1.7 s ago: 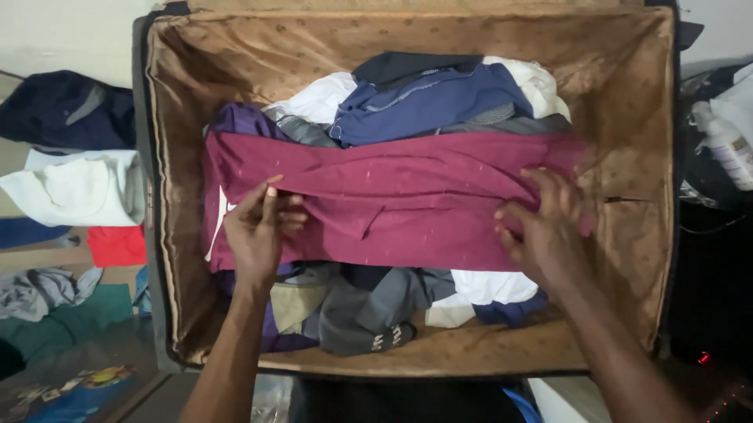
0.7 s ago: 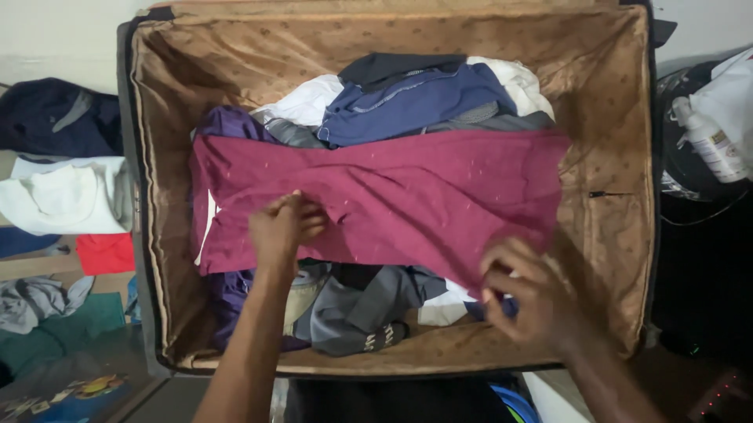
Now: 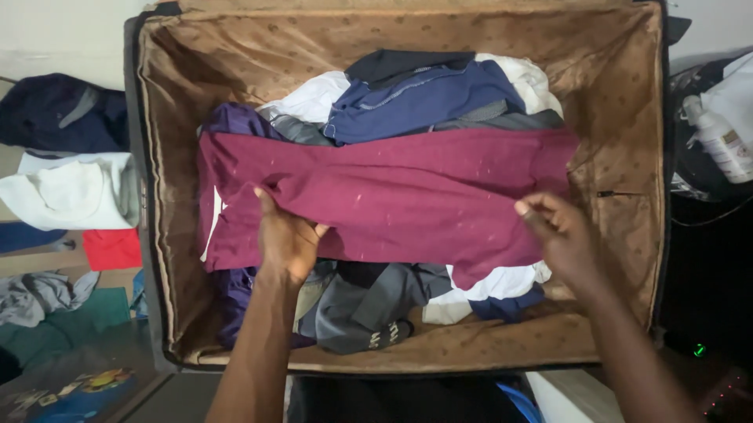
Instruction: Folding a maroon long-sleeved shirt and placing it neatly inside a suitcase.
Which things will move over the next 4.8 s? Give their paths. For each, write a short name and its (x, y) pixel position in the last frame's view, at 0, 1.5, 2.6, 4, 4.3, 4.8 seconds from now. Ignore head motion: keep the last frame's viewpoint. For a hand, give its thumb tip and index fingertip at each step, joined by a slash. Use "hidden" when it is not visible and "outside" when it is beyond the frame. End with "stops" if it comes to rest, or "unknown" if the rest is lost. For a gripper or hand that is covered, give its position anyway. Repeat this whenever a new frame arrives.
left hand: (257, 188)/(300, 172) (281, 190)/(307, 173) (250, 228)/(232, 196) (238, 183)/(236, 185) (236, 198)/(239, 181) (283, 211)/(282, 182)
right hand: (518, 210)/(517, 212) (540, 222)/(541, 210) (552, 205)/(559, 183) (428, 167)/(420, 151) (439, 165)/(438, 155) (530, 187)/(547, 155)

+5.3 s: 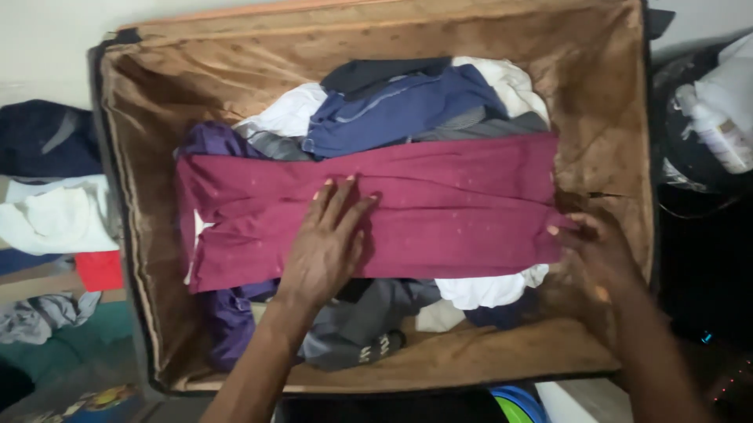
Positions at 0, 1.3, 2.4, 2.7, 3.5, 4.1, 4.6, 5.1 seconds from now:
maroon long-sleeved shirt: (372, 215) (377, 216) (388, 219) (381, 219) (402, 220) (361, 223) (354, 223) (351, 227)
left hand: (357, 233)/(372, 195) (371, 202)/(370, 174) (438, 244)/(447, 201) (437, 246)/(445, 202) (495, 254)/(525, 214) (446, 196)/(471, 195) (440, 203)/(439, 184) (451, 238)/(449, 192)
right hand: (555, 232)/(556, 222) (548, 216)/(548, 194) (592, 232)/(577, 216) (566, 235)/(564, 210) (589, 233)/(598, 187) (475, 286)/(469, 251) (445, 339)/(445, 285) (481, 240)/(500, 215)

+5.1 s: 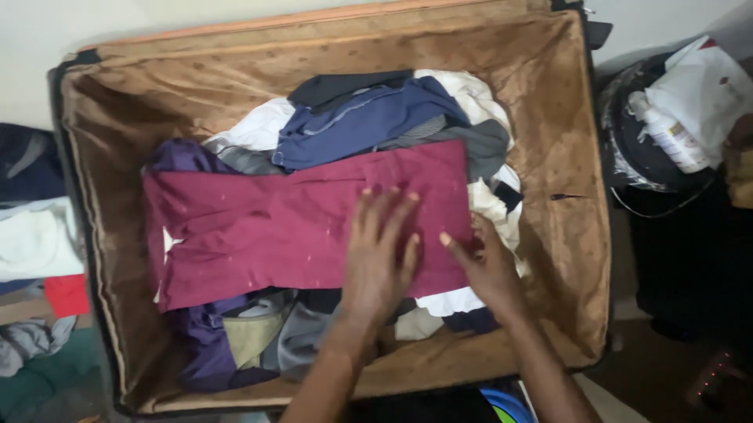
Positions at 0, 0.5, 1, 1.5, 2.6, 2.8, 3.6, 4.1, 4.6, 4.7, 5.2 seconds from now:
maroon long-sleeved shirt: (315, 229) (352, 218) (358, 222) (347, 217) (355, 219) (344, 219) (295, 237) (291, 244) (277, 237) (289, 250) (271, 259)
left hand: (411, 237)/(406, 192) (424, 259)/(434, 199) (433, 271)/(447, 217) (443, 225)/(431, 184) (372, 262)/(389, 210) (377, 237)/(381, 200) (264, 234)/(256, 224) (262, 248)/(269, 236) (188, 245)/(251, 233) (248, 259)/(267, 243) (226, 278)/(239, 251)
right hand: (444, 239)/(463, 215) (489, 202)/(495, 188) (489, 227)/(495, 214) (437, 239)/(470, 213) (416, 216)/(443, 202) (397, 222)/(428, 197) (313, 256)/(337, 224) (277, 271)/(295, 239) (327, 291)/(285, 270) (320, 317)/(289, 291) (310, 262)/(334, 226)

